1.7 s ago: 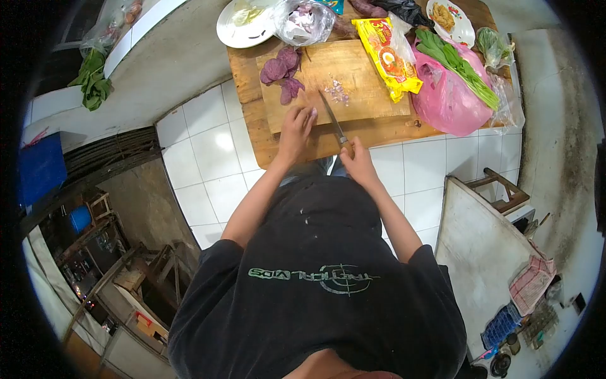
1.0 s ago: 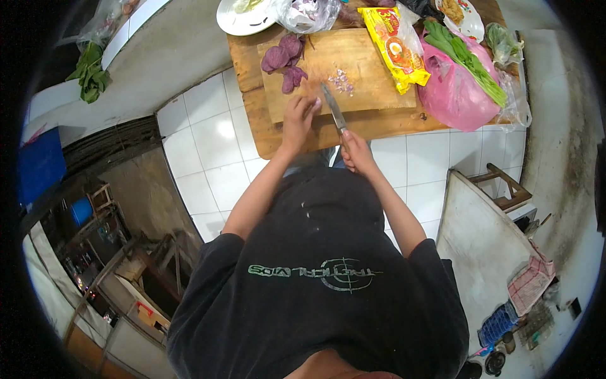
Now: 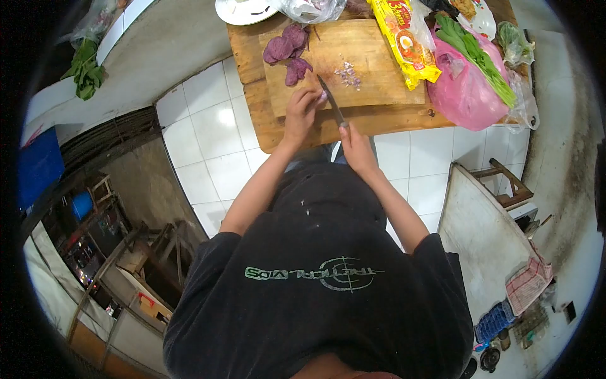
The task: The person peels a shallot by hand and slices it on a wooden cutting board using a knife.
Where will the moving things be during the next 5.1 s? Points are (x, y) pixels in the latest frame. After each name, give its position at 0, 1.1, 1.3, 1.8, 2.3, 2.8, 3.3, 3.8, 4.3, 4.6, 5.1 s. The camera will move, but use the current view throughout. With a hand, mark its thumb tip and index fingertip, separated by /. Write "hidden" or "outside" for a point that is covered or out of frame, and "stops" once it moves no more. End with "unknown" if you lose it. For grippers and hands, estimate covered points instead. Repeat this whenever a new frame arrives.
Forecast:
kitchen knife: (336, 108) (332, 96) (315, 84) outside (299, 33) (394, 42) (416, 45) (364, 49) (395, 86) (390, 88) (385, 92)
peeled shallot: (323, 97) (305, 91) (293, 94) (264, 94) (302, 84) (376, 83) (380, 82) (326, 79) (374, 69) stops
peeled shallot: hidden hidden hidden hidden hidden hidden (393, 79) (354, 78) (324, 80) stops
left hand: (321, 102)/(319, 95) (304, 94)/(303, 87) (289, 97)/(290, 88) (257, 100)/(261, 90) (313, 89)/(303, 75) (379, 86)/(375, 78) (376, 81)/(375, 73) (329, 79)/(324, 74) (376, 77)/(372, 66) stops
right hand: (341, 129)/(348, 125) (338, 108)/(344, 93) (325, 103)/(326, 86) (317, 2)/outside (307, 83)/(312, 75) (388, 82)/(383, 81) (409, 79)/(402, 77) (374, 72)/(381, 63) (401, 107)/(401, 111) (396, 107)/(399, 105) (390, 113)/(397, 110)

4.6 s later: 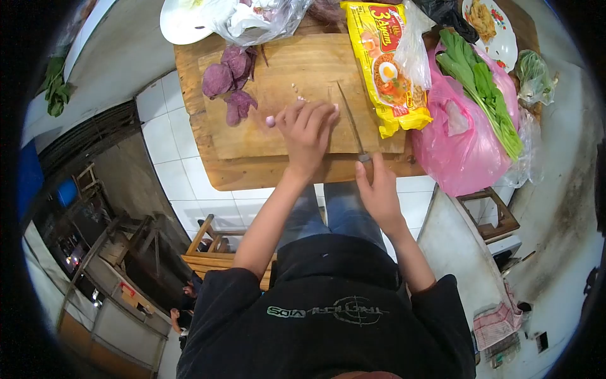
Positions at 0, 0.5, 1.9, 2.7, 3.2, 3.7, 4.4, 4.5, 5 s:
kitchen knife: (357, 135) (352, 137) (355, 148) (355, 142) (350, 146) (350, 144) (350, 140) (349, 140) (354, 142)
right hand: (359, 164)/(366, 157) (353, 167)/(364, 162) (356, 176)/(365, 173) (353, 171)/(360, 168) (344, 175)/(355, 175) (349, 172)/(357, 170) (349, 169)/(356, 168) (347, 169)/(356, 167) (352, 170)/(363, 169)

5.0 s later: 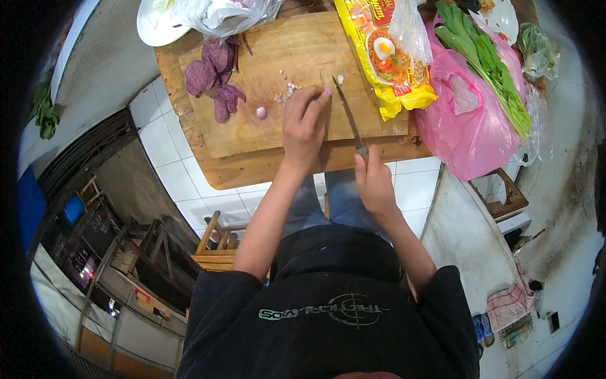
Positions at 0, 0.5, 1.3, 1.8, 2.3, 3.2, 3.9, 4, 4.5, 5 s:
right hand: (354, 157)/(365, 155) (347, 158)/(358, 153) (356, 156)/(365, 150) (354, 156)/(363, 152) (351, 152)/(365, 148) (347, 150)/(356, 146) (353, 159)/(364, 157) (353, 160)/(363, 158) (350, 159)/(360, 154) (357, 162)/(366, 162)

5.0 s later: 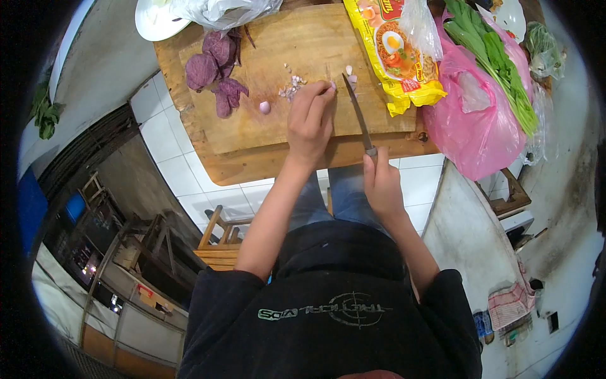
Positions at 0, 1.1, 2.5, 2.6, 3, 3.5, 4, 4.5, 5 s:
kitchen knife: (364, 128) (364, 125) (353, 120) (356, 123) (386, 143) (403, 147) (368, 124) (354, 123) (359, 125)
right hand: (363, 159)/(372, 158) (365, 156)/(374, 155) (360, 150)/(367, 147) (366, 150)/(361, 159) (397, 159)/(393, 190) (409, 169)/(406, 209) (367, 157)/(372, 160) (357, 148)/(371, 145) (362, 154)/(371, 150)

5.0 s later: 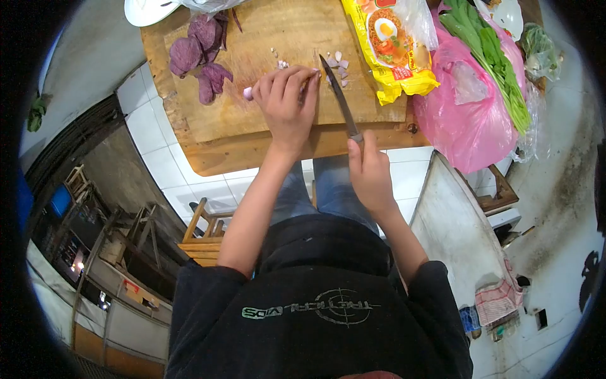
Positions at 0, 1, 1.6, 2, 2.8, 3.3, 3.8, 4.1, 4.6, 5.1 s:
kitchen knife: (347, 114) (340, 113) (332, 114) (342, 118) (333, 111) (336, 115) (332, 113) (345, 130) (340, 110) (329, 115)
left hand: (313, 77)/(310, 73) (313, 84)/(309, 74) (309, 83)/(306, 75) (310, 83)/(304, 77) (309, 82)/(304, 78) (307, 81)/(302, 78) (307, 80)/(302, 75) (302, 78)/(302, 70) (245, 85)/(239, 71) (258, 101)/(242, 82)
right hand: (349, 144)/(359, 140) (341, 145)/(352, 144) (335, 143)/(348, 141) (342, 149)/(352, 147) (339, 141)/(352, 138) (341, 145)/(352, 144) (338, 142)/(351, 139) (351, 159)/(359, 157) (347, 142)/(358, 137) (338, 146)/(349, 142)

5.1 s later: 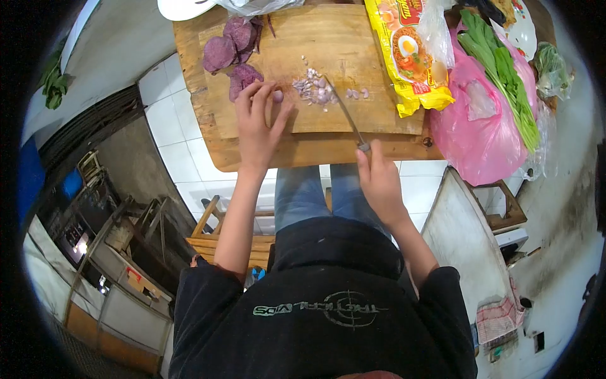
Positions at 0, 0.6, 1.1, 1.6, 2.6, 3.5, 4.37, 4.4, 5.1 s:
kitchen knife: (351, 123) (310, 130) (303, 127) (306, 131) (304, 130) (304, 132) (318, 135) (317, 135) (307, 126)
left hand: (286, 104)/(273, 85) (280, 104)/(275, 98) (276, 105)/(273, 99) (274, 106)/(275, 99) stops
right hand: (358, 153)/(368, 150) (315, 162)/(326, 156) (306, 154)/(320, 151) (308, 162)/(319, 160) (307, 160)/(318, 157) (305, 163)/(316, 161) (319, 166)/(328, 165) (318, 165)/(327, 164) (307, 154)/(319, 151)

